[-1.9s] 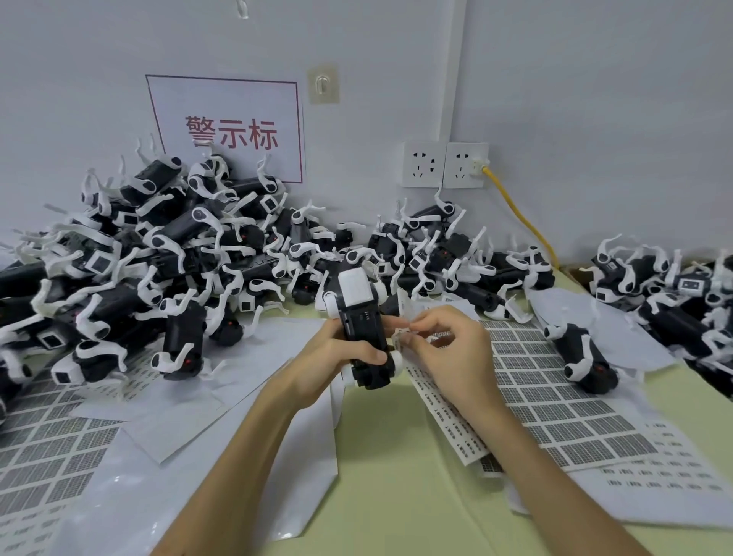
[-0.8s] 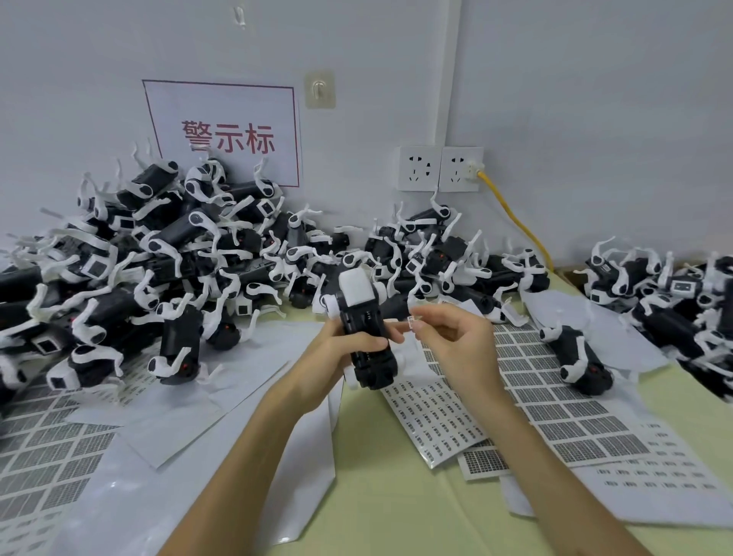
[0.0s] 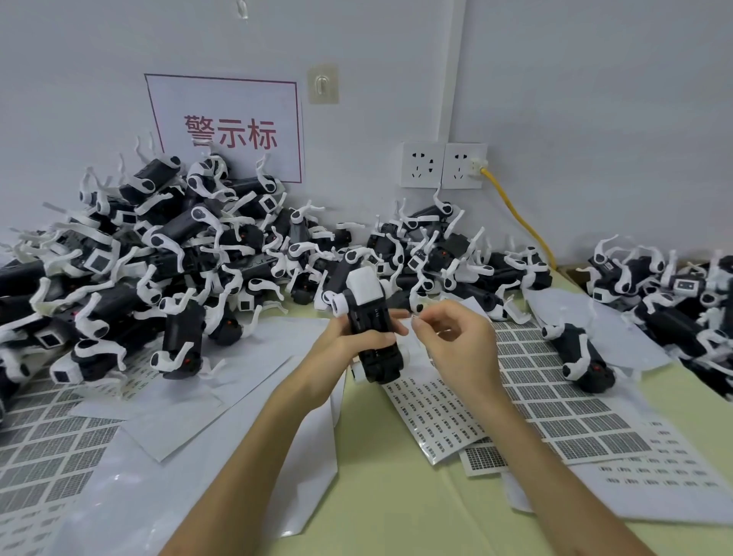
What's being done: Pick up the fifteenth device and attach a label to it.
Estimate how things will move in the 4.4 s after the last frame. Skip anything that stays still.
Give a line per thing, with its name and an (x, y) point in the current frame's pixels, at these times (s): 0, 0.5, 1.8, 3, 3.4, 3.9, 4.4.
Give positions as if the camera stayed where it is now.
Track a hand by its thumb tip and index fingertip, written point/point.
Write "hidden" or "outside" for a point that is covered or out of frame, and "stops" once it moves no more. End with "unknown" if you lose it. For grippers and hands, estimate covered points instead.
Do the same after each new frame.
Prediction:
black and white robot dog toy: (371, 327) (366, 304) (386, 322) (391, 323) (391, 322) (402, 328) (388, 312)
small white label: (413, 316) hidden (407, 316) (411, 315) (410, 315) (401, 304) (392, 292)
left hand: (394, 337)/(402, 329) (361, 281)/(401, 292) (388, 328)/(395, 313) (413, 340)/(390, 308) (412, 338)/(394, 308) (408, 339)/(412, 319) (388, 311)/(405, 328)
right hand: (416, 321)/(416, 324) (378, 339)/(414, 283) (413, 319)/(410, 320) (414, 314)/(410, 321) (413, 313)/(424, 340) (414, 312)/(418, 333) (425, 315)/(423, 299)

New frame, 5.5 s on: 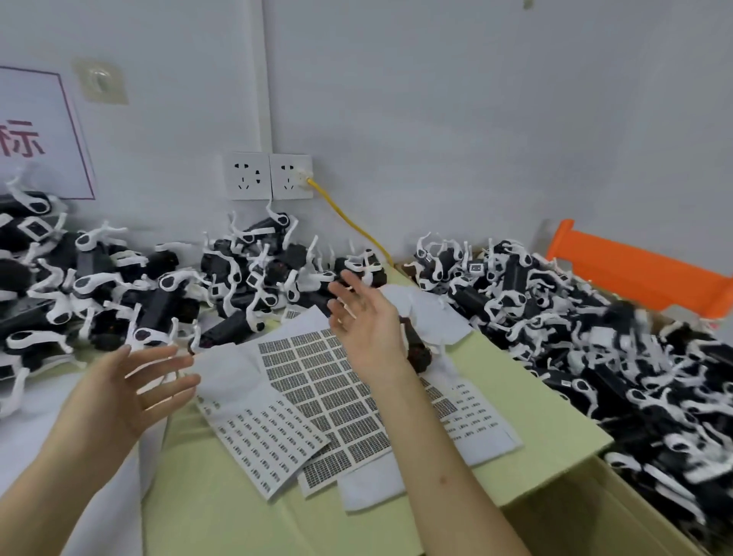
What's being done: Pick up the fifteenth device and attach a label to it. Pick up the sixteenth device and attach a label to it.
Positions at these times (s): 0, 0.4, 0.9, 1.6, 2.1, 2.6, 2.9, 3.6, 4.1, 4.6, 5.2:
black and white robot dog toy: outside outside outside outside (106, 316) (267, 287) (314, 323) (306, 329) stops
white sheet of small labels: (252, 422) (254, 422) (260, 421) (260, 421) (260, 421) (260, 421) (260, 421) (260, 420) (244, 424) (221, 430) (132, 541)
left hand: (133, 346)/(177, 354) (142, 354)/(155, 347) outside outside (138, 363)/(118, 327) (204, 373)/(181, 342) (213, 386)/(189, 373) (223, 386)/(218, 366) (230, 385)/(200, 351) (216, 383)/(190, 353) (229, 371)/(231, 374)
right hand: (354, 285)/(338, 277) (246, 369)/(233, 357) (229, 410)/(222, 372) (230, 406)/(222, 378) (227, 340)/(205, 340) (276, 306)/(278, 296) (310, 339)/(324, 314) (226, 387)/(224, 371) (224, 388)/(231, 388) (231, 387)/(229, 387) (247, 370)/(232, 372)

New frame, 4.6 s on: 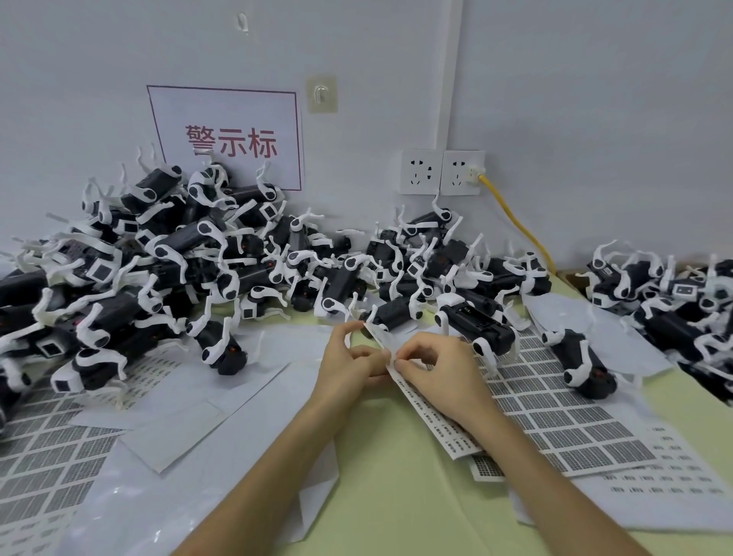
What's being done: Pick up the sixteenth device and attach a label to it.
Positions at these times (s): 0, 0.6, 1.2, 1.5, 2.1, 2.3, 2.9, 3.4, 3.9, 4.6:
black and white robot dog toy: (476, 326) (476, 326) (476, 326) (470, 321) (432, 329) (419, 334) (393, 321) (398, 332) stops
white sheet of small labels: (429, 398) (424, 471) stops
small white label: hidden (403, 348) (400, 336) hidden hidden hidden (423, 313) (413, 323) stops
left hand: (385, 356)/(366, 325) (400, 348)/(403, 351) (395, 338)/(401, 339) (376, 337)/(386, 339) (388, 317)/(380, 301) (415, 348)/(416, 321) (402, 331)/(396, 315) (421, 345)/(400, 322) (419, 346)/(394, 325) (418, 347)/(390, 328)
right hand: (397, 362)/(398, 362) (414, 351)/(404, 350) (405, 337)/(404, 339) (437, 313)/(448, 297) (427, 327)/(456, 274) (428, 324)/(451, 272) (426, 317)/(424, 315) (413, 323)/(413, 326) stops

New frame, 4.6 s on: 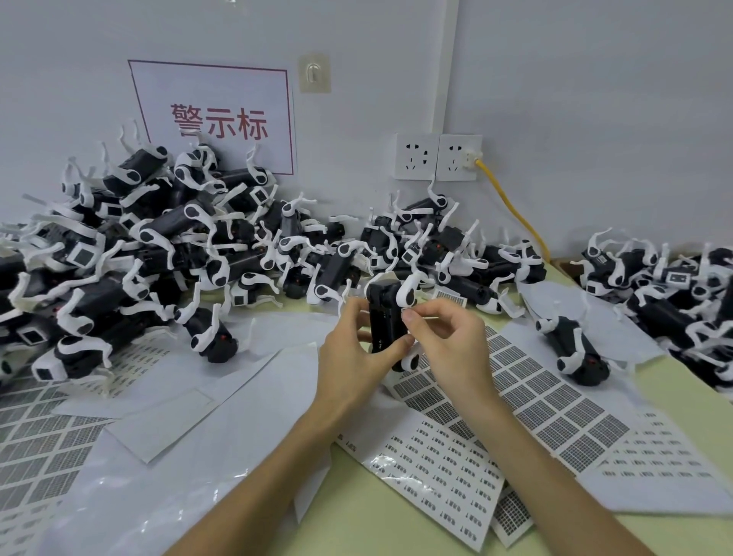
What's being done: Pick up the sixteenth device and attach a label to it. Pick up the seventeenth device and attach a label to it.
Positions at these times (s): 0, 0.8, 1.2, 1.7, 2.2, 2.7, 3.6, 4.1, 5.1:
black and white robot dog toy: (387, 320) (398, 322) (397, 320) (374, 313) (448, 309) hidden hidden hidden hidden
black and white robot dog toy: (210, 334) (210, 334) (210, 334) (210, 334) (210, 334) (210, 334) (208, 324) (219, 304) (402, 335)
white sheet of small labels: (417, 462) (417, 462) (417, 462) (417, 462) (417, 462) (417, 462) (406, 439) (413, 410) (421, 416)
sheet of barcode stickers: (502, 401) (502, 401) (502, 401) (502, 401) (502, 401) (502, 401) (513, 404) (520, 400) (528, 398)
left hand: (413, 335)/(384, 315) (407, 331)/(411, 311) (406, 327)/(416, 318) (364, 294)/(393, 320) (316, 293)/(351, 313) (318, 296)/(344, 310) (236, 319)/(210, 300) (202, 311)/(206, 289) (357, 290)/(385, 322)
right hand: (407, 312)/(407, 317) (407, 306)/(409, 332) (414, 302)/(420, 337) (428, 302)/(429, 273) (470, 284)/(469, 294) (506, 275)/(490, 271) (381, 392)/(382, 340) (406, 351)/(409, 323) (421, 309)/(404, 283)

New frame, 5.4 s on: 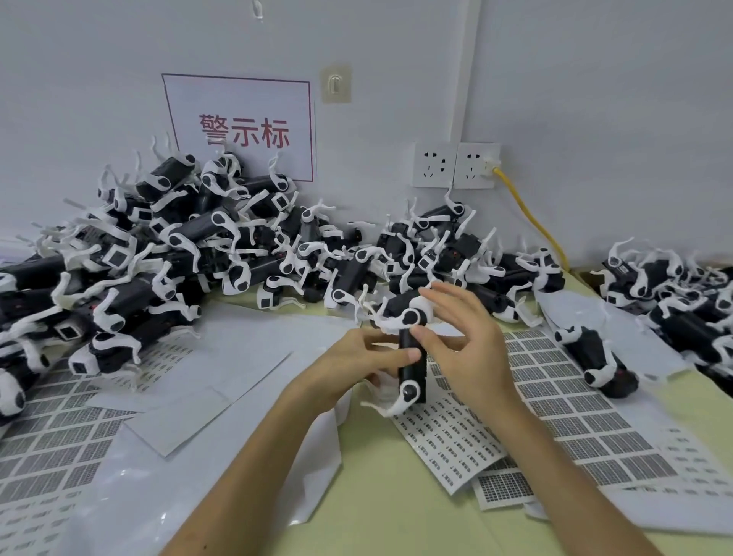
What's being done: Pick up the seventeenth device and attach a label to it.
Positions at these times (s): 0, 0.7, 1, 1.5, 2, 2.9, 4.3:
black and white robot dog toy: (411, 353) (331, 313) (334, 311) (341, 312) stops
white sheet of small labels: (438, 422) (431, 413) (449, 377) (450, 364) (448, 365) (447, 369) (428, 372)
left hand: (418, 353)/(412, 344) (328, 306)/(345, 320) (329, 307)/(342, 337) (421, 336)/(419, 352) (417, 340)/(419, 348) (422, 343)/(426, 348) (402, 327)/(413, 323)
right hand: (418, 323)/(424, 285) (402, 384)/(398, 324) (439, 343)/(443, 293) (442, 321)/(448, 291) (417, 330)/(413, 316) (417, 334)/(419, 328) (420, 325)/(420, 322)

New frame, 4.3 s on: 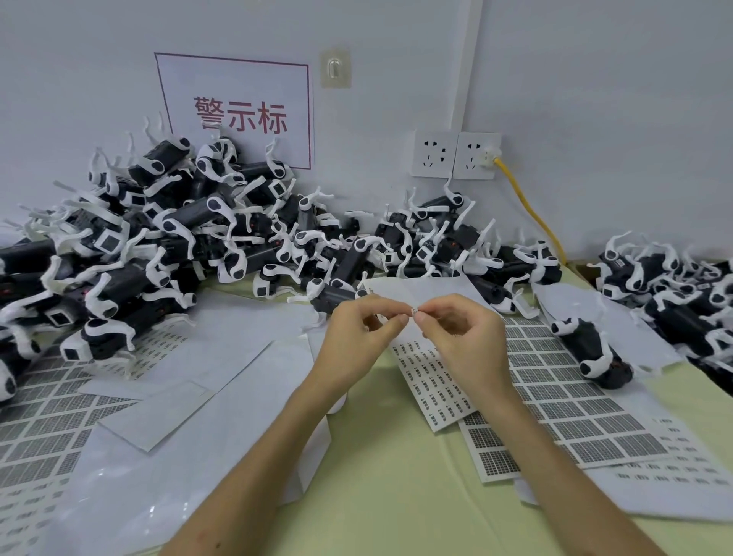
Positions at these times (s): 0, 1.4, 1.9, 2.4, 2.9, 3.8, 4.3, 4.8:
black and white robot dog toy: (337, 299) (323, 258) (401, 276) (429, 289) (408, 307) (405, 310) (407, 315) (407, 317)
left hand: (401, 316)/(412, 313) (290, 271)/(286, 246) (371, 290)/(361, 256) (391, 294)/(381, 264) (411, 314)/(414, 306) (411, 318)/(407, 306) (423, 326)/(404, 305) (425, 327)/(405, 307)
right hand: (418, 315)/(419, 312) (398, 333)/(416, 300) (435, 289)/(454, 264) (479, 281)/(478, 264) (457, 285)/(445, 270) (429, 300)/(422, 303) stops

